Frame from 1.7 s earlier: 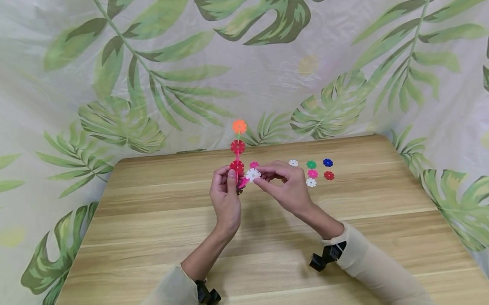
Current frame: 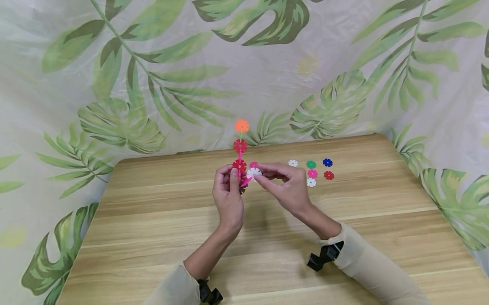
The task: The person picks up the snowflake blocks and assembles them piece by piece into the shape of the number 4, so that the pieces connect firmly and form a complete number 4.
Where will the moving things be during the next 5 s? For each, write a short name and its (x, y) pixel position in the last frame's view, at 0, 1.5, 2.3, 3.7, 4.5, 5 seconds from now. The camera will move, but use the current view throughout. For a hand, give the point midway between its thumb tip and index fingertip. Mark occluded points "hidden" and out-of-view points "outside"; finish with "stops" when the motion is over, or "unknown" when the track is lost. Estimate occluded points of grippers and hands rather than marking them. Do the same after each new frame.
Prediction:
multicolored snowflake block assembly: (240, 164) (224, 167) stops
white snowflake block: (254, 175) (239, 177) stops
left hand: (228, 167) (213, 172) stops

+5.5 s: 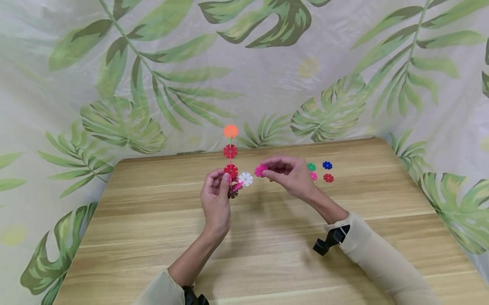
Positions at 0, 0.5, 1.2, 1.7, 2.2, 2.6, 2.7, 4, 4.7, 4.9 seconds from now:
multicolored snowflake block assembly: (231, 167) (234, 167) (236, 165) (235, 166) (236, 168) (237, 167) (238, 167) (242, 169) stops
white snowflake block: (245, 179) (248, 179) (248, 178) (246, 180) (246, 181) (248, 180) (249, 180) (252, 179) stops
left hand: (219, 171) (222, 171) (223, 169) (221, 170) (221, 171) (223, 170) (223, 170) (232, 171) (237, 174) (239, 175)

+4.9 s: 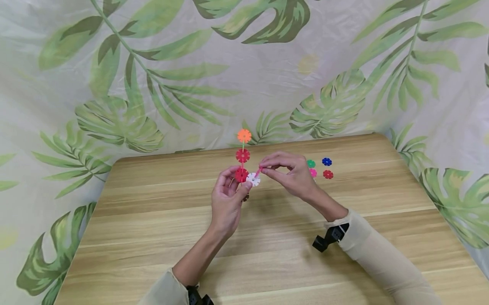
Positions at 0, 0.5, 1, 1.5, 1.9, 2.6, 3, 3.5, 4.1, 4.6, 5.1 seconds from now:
orange snowflake block: hidden hidden (296, 178) (296, 178) (296, 178) (296, 178) (295, 178) (296, 178) (294, 178) (288, 175) (279, 173)
right hand: (253, 170) (254, 170) (265, 163) (279, 162) (286, 171) (285, 178) (285, 179) (286, 178) (284, 177) (278, 173) (271, 171)

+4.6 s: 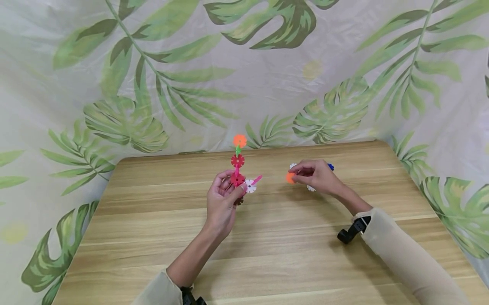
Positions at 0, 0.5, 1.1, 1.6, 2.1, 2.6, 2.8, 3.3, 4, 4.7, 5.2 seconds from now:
orange snowflake block: (291, 178) (283, 175) (277, 175) (274, 175) (271, 175) (270, 176) stops
right hand: (281, 176) (275, 174) (270, 173) (266, 173) (263, 175) (262, 175) (262, 175) (260, 176) (258, 174) (260, 170) (272, 168)

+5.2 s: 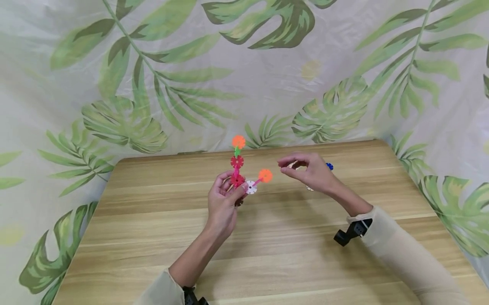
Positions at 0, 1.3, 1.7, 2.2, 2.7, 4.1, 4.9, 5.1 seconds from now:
white snowflake block: (309, 187) (309, 187) (311, 187) (310, 188) (308, 188) (288, 173) (282, 174) (281, 174)
right hand: (271, 168) (302, 186) (301, 187) (300, 188) (298, 187) (282, 173) (276, 175) (275, 175)

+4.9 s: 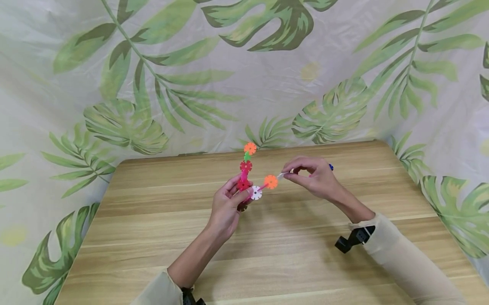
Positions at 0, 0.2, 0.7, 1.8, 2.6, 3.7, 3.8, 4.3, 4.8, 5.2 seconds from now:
right hand: (276, 176) (275, 176) (274, 177) (272, 178) (265, 174) (266, 171) (266, 171) (266, 172) (267, 174) (269, 169)

